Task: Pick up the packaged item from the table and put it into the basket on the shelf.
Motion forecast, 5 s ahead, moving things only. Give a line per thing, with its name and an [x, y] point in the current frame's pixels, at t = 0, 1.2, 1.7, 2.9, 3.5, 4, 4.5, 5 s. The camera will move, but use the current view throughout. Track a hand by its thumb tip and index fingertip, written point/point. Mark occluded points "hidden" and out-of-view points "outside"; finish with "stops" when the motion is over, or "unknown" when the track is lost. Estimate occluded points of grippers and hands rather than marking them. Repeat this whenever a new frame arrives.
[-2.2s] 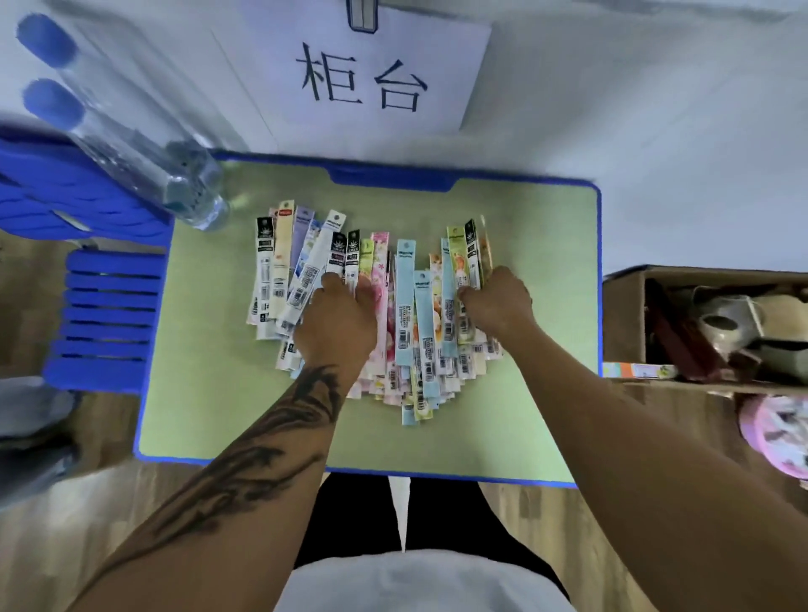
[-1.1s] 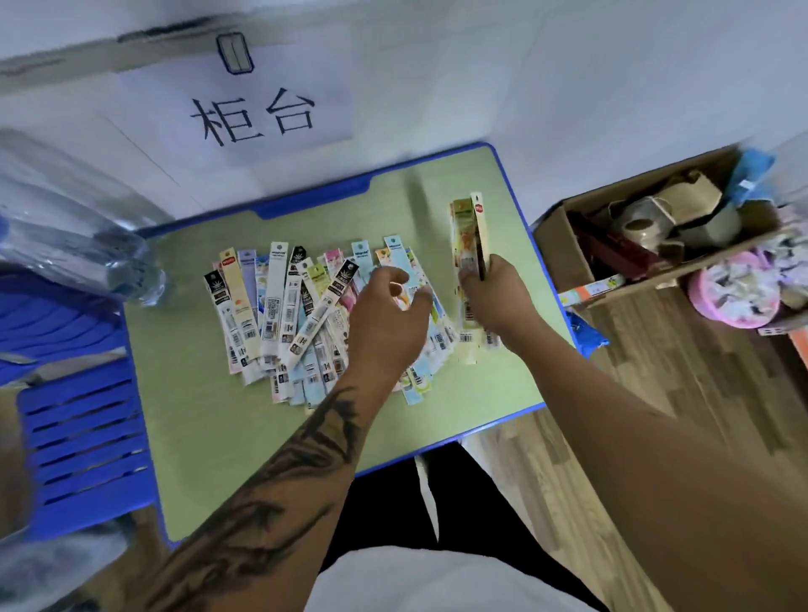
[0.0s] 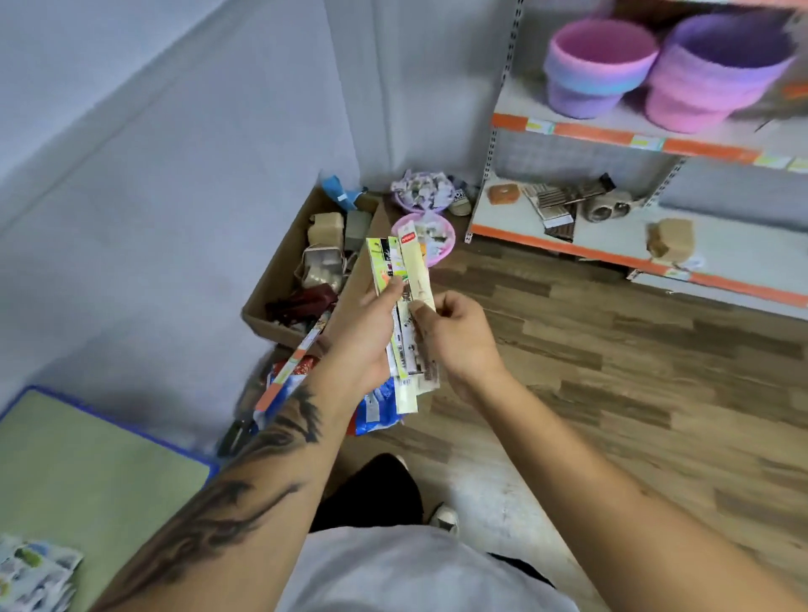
bunch of yellow pen refill packets: [401, 318] outside outside outside outside outside outside outside
cream refill packet with red logo: [420, 303] outside outside outside hidden hidden hidden hidden
black and white refill packet: [401, 307] outside outside outside outside outside outside outside
left hand: [396, 281]/[415, 286] outside outside outside outside outside outside outside
right hand: [413, 302]/[419, 320] outside outside outside outside outside outside outside

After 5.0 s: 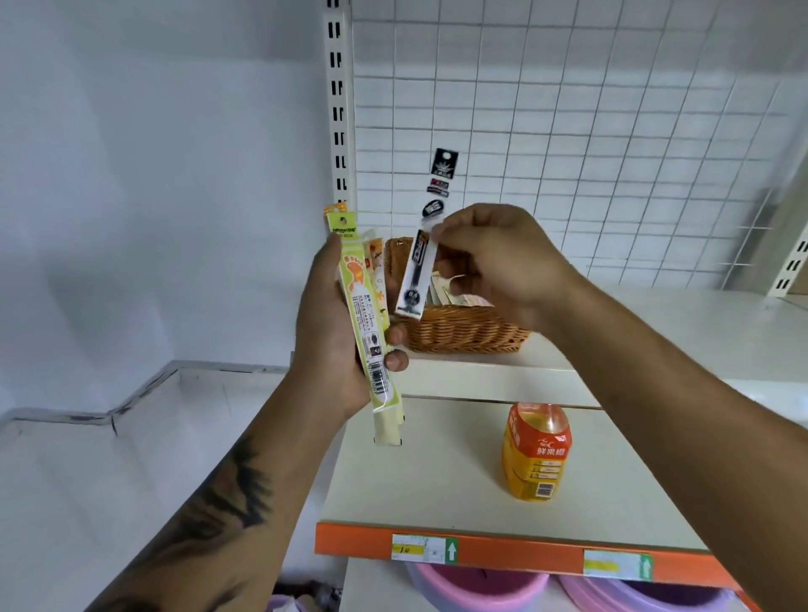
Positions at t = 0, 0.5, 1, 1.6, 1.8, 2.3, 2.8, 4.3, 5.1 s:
bunch of yellow pen refill packets: [369, 323] [369, 321] [375, 300] [358, 324] [365, 314] [396, 338] [379, 335] [367, 317] [395, 306]
black and white refill packet: [427, 233] [438, 286] hidden hidden hidden hidden hidden hidden hidden
left hand: [350, 235]/[406, 281] [360, 241]/[388, 291] [402, 251]/[407, 248] [339, 260]/[381, 301] [352, 251]/[380, 294] [400, 242]/[424, 264] [362, 260]/[399, 285] [369, 254]/[387, 275] [368, 253]/[410, 267]
right hand: [434, 237]/[437, 241] [450, 262]/[448, 266] [404, 306]/[417, 281] [455, 291]/[457, 286] [441, 236]/[440, 248] [424, 283]/[416, 293] [457, 283]/[462, 275] [470, 284]/[473, 278] [418, 299]/[407, 303]

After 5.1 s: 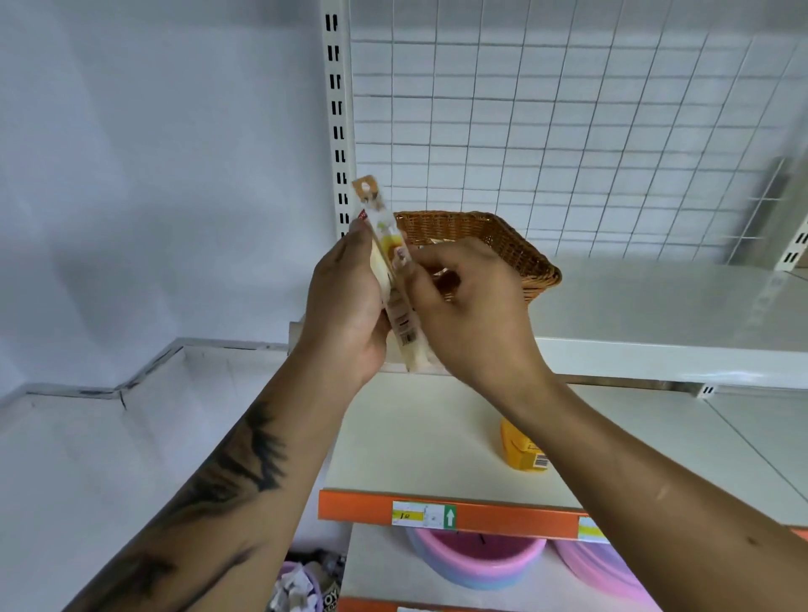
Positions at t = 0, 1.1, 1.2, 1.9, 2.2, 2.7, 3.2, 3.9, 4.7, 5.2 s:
bunch of yellow pen refill packets: [391, 275] [379, 252] [382, 243] [415, 257] hidden hidden hidden hidden hidden hidden
left hand: [363, 221]/[407, 236] [372, 221]/[388, 223] [372, 209]/[391, 211] [380, 334]/[363, 316] [365, 409]/[343, 342] unknown
right hand: [414, 267]/[403, 271] [390, 265]/[398, 259] [398, 265]/[398, 251] [423, 262]/[431, 253] [409, 235]/[421, 257] outside unknown

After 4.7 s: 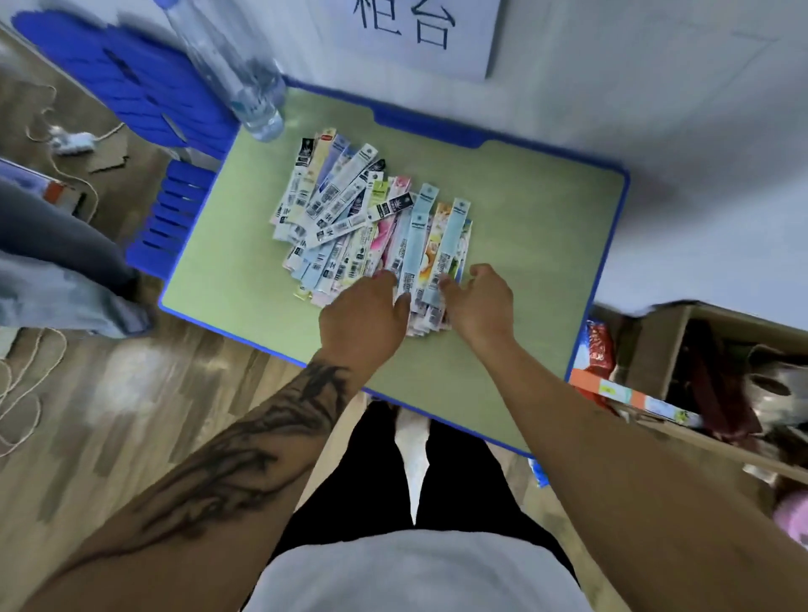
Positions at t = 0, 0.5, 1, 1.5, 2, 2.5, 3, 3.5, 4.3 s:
light blue refill packet: [447, 246] [448, 251] [487, 277] outside outside hidden hidden hidden hidden
light blue refill packet: [414, 246] [409, 235] [432, 258] outside outside outside hidden hidden hidden
left hand: [407, 292]/[392, 280] [404, 272]/[388, 271] [429, 270]/[421, 263] outside outside outside unknown
right hand: [444, 272]/[468, 279] [445, 275]/[444, 279] [474, 294]/[477, 291] outside outside outside unknown

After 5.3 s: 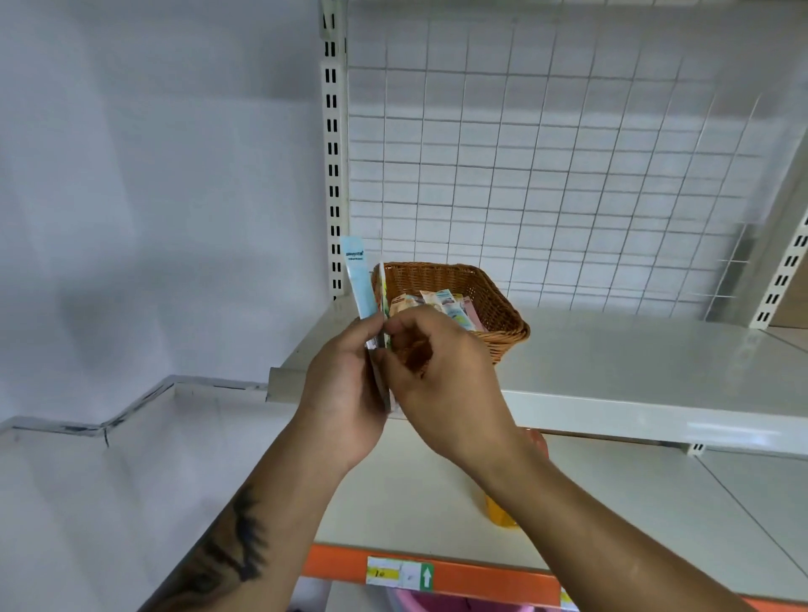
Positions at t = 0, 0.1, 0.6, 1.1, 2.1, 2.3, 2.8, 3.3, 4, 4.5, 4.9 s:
light blue refill packet: [366, 309] [364, 311] [348, 342] [353, 316] [417, 311] [416, 307] hidden hidden hidden hidden hidden
green cartoon refill packet: [385, 331] [382, 311] [426, 309] hidden hidden hidden hidden hidden hidden hidden hidden
left hand: [389, 314]/[415, 304] [386, 311]/[406, 297] [353, 318]/[389, 353] [354, 326]/[363, 334] [359, 408]/[350, 379] [356, 416]/[344, 370] outside unknown
right hand: [387, 352]/[384, 333] [396, 343]/[392, 317] [447, 308]/[447, 301] [390, 313]/[391, 318] [442, 319]/[446, 319] [432, 288]/[435, 294] outside unknown

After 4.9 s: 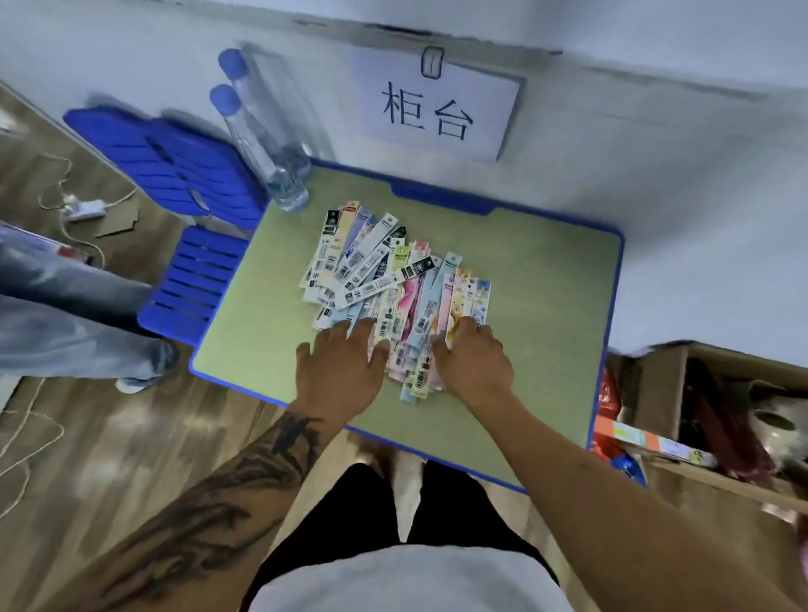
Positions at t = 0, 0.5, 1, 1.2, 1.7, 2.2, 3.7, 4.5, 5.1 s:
white refill packet with black top: [385, 281] [392, 278] [405, 288] [434, 298] [730, 592] outside hidden hidden hidden
pink refill packet: hidden hidden [458, 309] [478, 324] outside outside hidden hidden hidden
orange cartoon refill packet: hidden hidden hidden [498, 331] outside outside hidden hidden hidden
left hand: [384, 341]/[368, 318] [395, 283]/[385, 273] [410, 286]/[404, 283] [440, 298]/[428, 299] [756, 597]/[734, 605] outside unknown
right hand: [436, 336]/[459, 335] [433, 320]/[457, 326] [463, 324]/[462, 335] [485, 328]/[480, 348] outside outside unknown

